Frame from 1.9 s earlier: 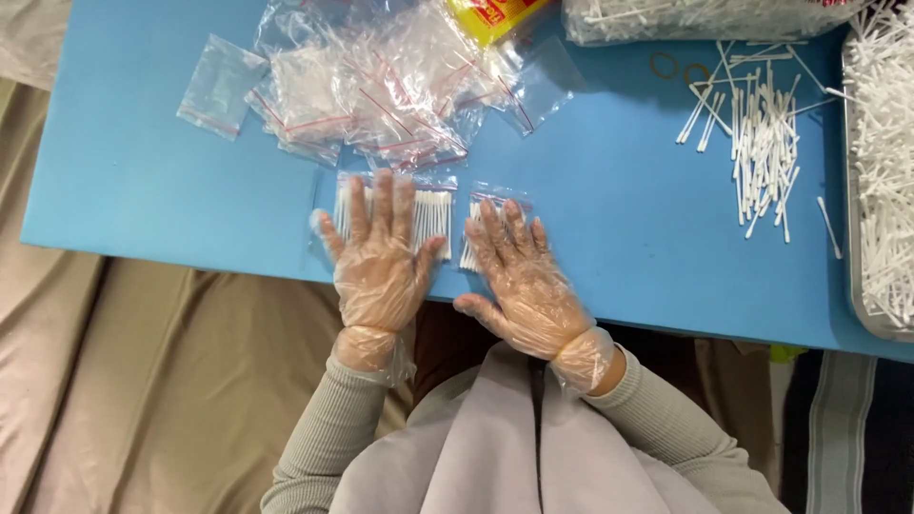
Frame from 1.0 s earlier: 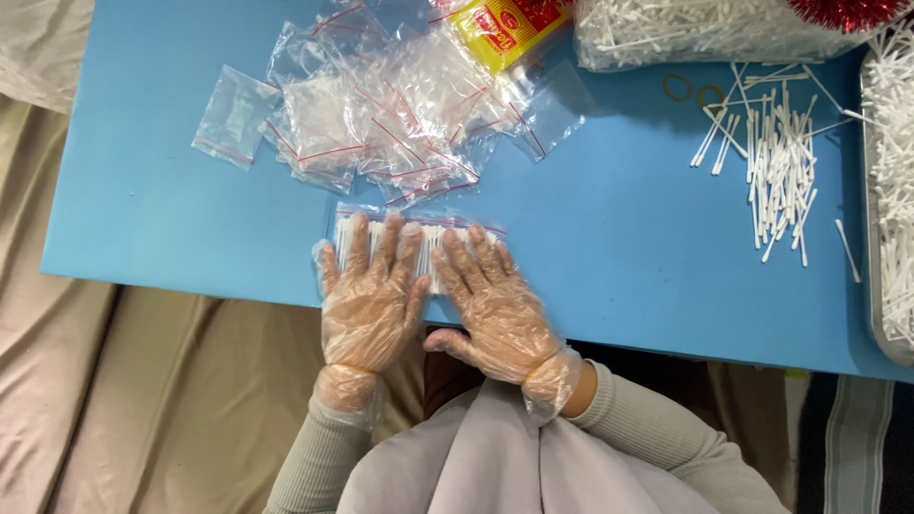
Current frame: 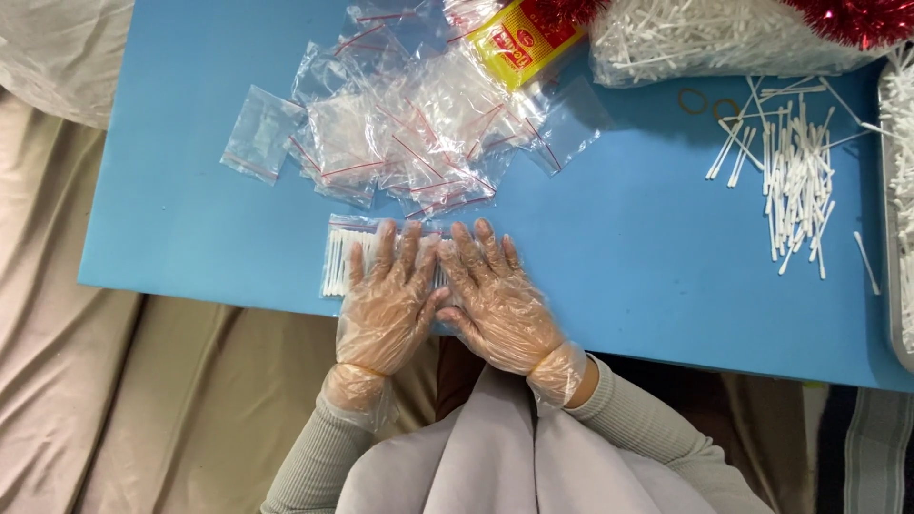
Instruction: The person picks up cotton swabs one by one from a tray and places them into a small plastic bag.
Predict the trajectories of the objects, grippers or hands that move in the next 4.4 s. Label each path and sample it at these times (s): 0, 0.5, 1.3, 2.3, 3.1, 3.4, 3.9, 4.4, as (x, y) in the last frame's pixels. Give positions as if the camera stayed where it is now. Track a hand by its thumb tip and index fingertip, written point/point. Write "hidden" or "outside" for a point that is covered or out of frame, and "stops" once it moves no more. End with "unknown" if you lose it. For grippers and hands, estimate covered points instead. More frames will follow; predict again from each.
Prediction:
left hand: (450, 292)/(439, 242) (449, 292)/(438, 239) (451, 294)/(448, 237) (871, 318)/(905, 272) outside outside outside outside
right hand: (439, 313)/(439, 246) (443, 307)/(442, 245) (453, 308)/(464, 237) outside outside outside outside outside

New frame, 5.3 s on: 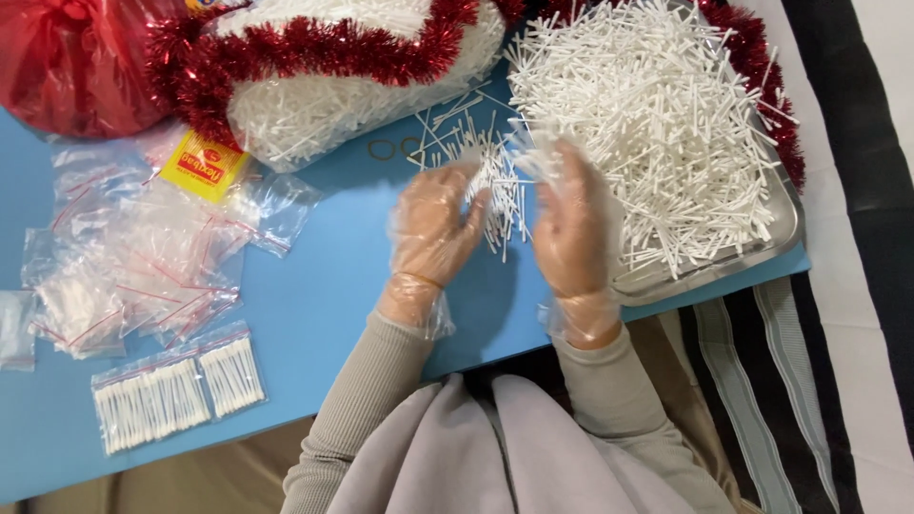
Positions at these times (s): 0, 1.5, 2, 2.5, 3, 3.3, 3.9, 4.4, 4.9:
white cotton swab: hidden (480, 269) (499, 269) (416, 306) (393, 320) stops
white cotton swab: hidden hidden hidden (457, 260) (457, 260) (459, 261) (439, 276) (404, 307) (402, 314)
left hand: (486, 196)/(476, 175) (469, 274)/(468, 254) (475, 267)/(468, 278) (417, 318)/(415, 317) (388, 331)/(385, 320) (394, 314)/(391, 306) (415, 306)/(417, 296) (413, 345)/(381, 304) (409, 331)/(381, 305)
right hand: (542, 181)/(559, 144) (494, 278)/(501, 269) (507, 266)/(509, 263) (411, 302)/(415, 305) (395, 320)/(399, 324) (466, 265)/(474, 261) (452, 280)/(458, 284) (414, 315)/(423, 319) (429, 314)/(431, 316)

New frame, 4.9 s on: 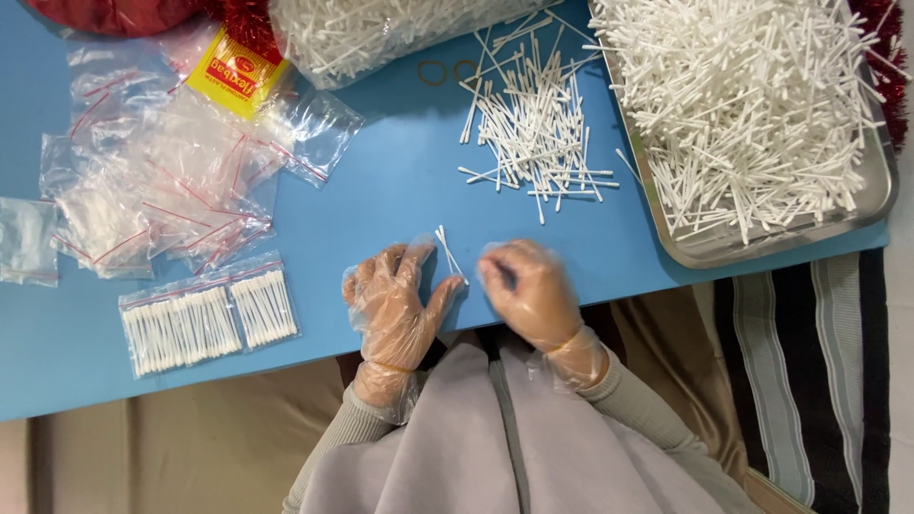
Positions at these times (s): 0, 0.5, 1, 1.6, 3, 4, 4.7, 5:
white cotton swab: hidden (550, 203) (535, 233) (465, 245) (447, 255) stops
white cotton swab: hidden hidden hidden hidden (573, 205) (456, 256) hidden hidden
left hand: (457, 278)/(428, 248) (531, 240)/(517, 215) (520, 235)/(527, 211) (461, 278)/(423, 239) (539, 216)/(532, 203) (428, 263)/(421, 253) (558, 226)/(551, 207) (564, 225)/(553, 198)
right hand: (481, 262)/(482, 264) (547, 213)/(554, 220) (543, 254)/(542, 258) (477, 261)/(478, 264) (578, 208)/(576, 212) (451, 255)/(458, 259) (596, 202)/(605, 182) (587, 199)/(590, 201)

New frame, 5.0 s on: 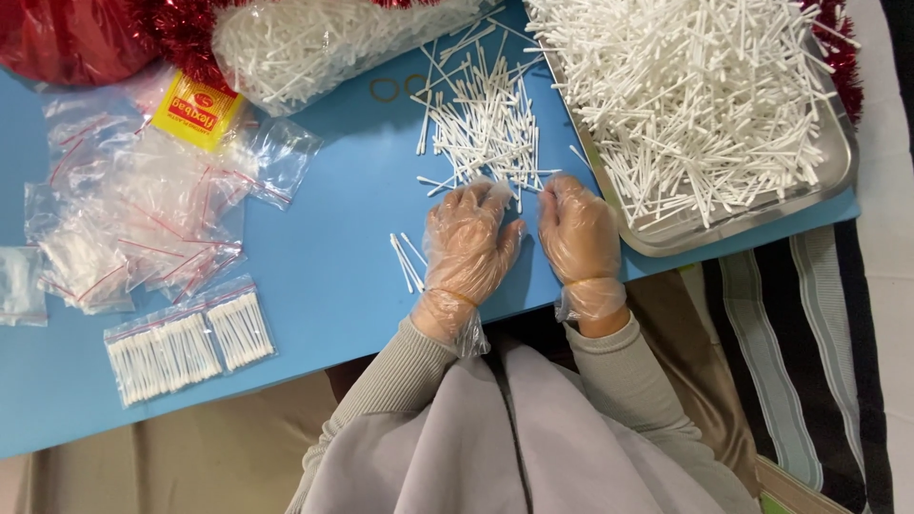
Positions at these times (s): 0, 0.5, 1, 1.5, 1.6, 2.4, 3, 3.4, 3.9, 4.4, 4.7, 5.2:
white cotton swab: (543, 190) (516, 249) (506, 266) (466, 251) (456, 243) (413, 252) (407, 257) stops
white cotton swab: hidden hidden hidden hidden hidden hidden hidden hidden (535, 185) (532, 232) (505, 253) (418, 253)
left hand: (520, 222)/(509, 197) (515, 231)/(513, 215) (475, 279)/(482, 273) (435, 279)/(435, 270) (414, 276)/(414, 266) (415, 292)/(378, 256) (412, 277)/(396, 251) (525, 225)/(513, 198) (524, 213)/(510, 175) (523, 232)/(494, 249) (492, 271)/(494, 271) (364, 261)/(365, 262)
right hand: (543, 194)/(547, 197) (515, 256)/(504, 250) (493, 266)/(497, 261) (454, 254)/(443, 251) (444, 252)/(440, 245) (417, 264)/(411, 268) (453, 261)/(447, 251) (544, 195)/(554, 169) (549, 195)/(555, 198) (535, 229)/(537, 231) (485, 253)/(488, 256) (406, 255)/(429, 267)

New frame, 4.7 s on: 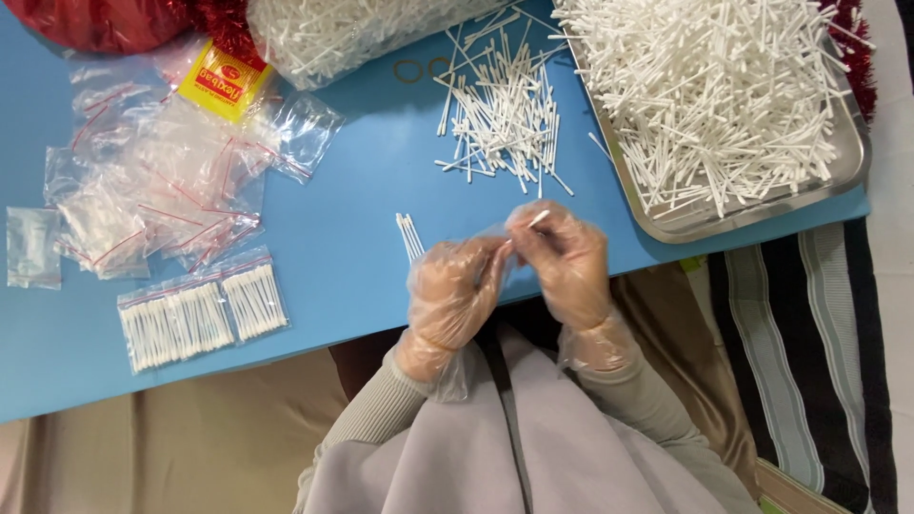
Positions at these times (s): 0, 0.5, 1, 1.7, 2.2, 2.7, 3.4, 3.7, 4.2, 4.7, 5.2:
white cotton swab: (527, 228) (435, 231) stops
white cotton swab: hidden hidden hidden (565, 212) (507, 220) (443, 230) stops
white cotton swab: hidden hidden hidden hidden hidden hidden hidden hidden (495, 206) (448, 235) (448, 235)
left hand: (514, 246)/(515, 246) (388, 232)/(387, 233) (516, 208)/(507, 204) (533, 205)/(537, 197) (473, 241)/(477, 233) (415, 221)/(420, 218) (533, 206)/(537, 188) (538, 213)/(539, 184) (491, 211)/(487, 194) (449, 230)/(445, 214) (462, 239)/(462, 225)
right hand: (507, 227)/(510, 231) (424, 233)/(447, 246) (559, 184)/(561, 183) (569, 209)/(564, 208) (499, 220)/(495, 222) (443, 228)/(448, 238) (554, 164)/(561, 170) (562, 180)/(569, 182) (505, 231)/(502, 236) (478, 231)/(483, 227) (518, 203)/(522, 205)

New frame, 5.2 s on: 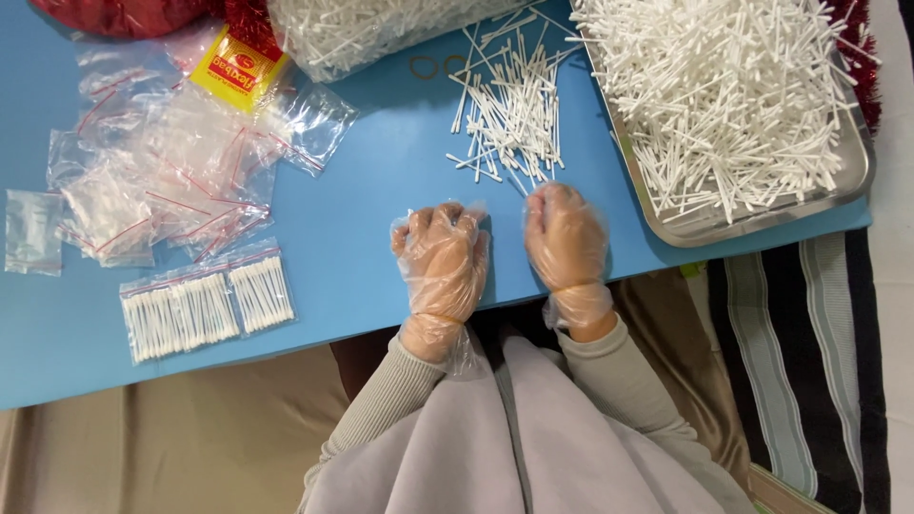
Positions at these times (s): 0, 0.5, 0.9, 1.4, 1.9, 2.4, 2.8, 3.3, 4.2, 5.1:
white cotton swab: (454, 229) (454, 229) (454, 229) (454, 229) (454, 229) hidden hidden hidden (452, 236) (427, 238)
white cotton swab: (458, 231) (458, 231) (458, 231) (458, 231) (458, 231) hidden hidden hidden (457, 233) (432, 237)
white cotton swab: (466, 233) (466, 233) (466, 233) (466, 233) (466, 233) hidden hidden hidden (460, 231) (434, 238)
white cotton swab: (523, 188) (502, 234) (506, 243) (503, 229) (468, 240) hidden hidden hidden (462, 231) (437, 238)
white cotton swab: hidden hidden hidden hidden hidden hidden (501, 184) (507, 229) (466, 231) (442, 239)
left hand: (477, 239)/(477, 225) (508, 235)/(501, 216) (484, 248)/(476, 245) (436, 257)/(428, 243) (444, 213)/(436, 198) (465, 163)/(455, 161) (461, 167)/(454, 176) (503, 240)/(503, 249) (462, 293)/(398, 211) (437, 257)/(377, 209)
right hand: (532, 205)/(536, 207) (511, 249)/(512, 263) (524, 243)/(531, 238) (498, 222)/(500, 211) (482, 213)/(482, 206) (490, 190)/(492, 158) (500, 188)/(494, 173) (504, 234)/(502, 228) (473, 239)/(468, 234) (486, 239)/(480, 227)

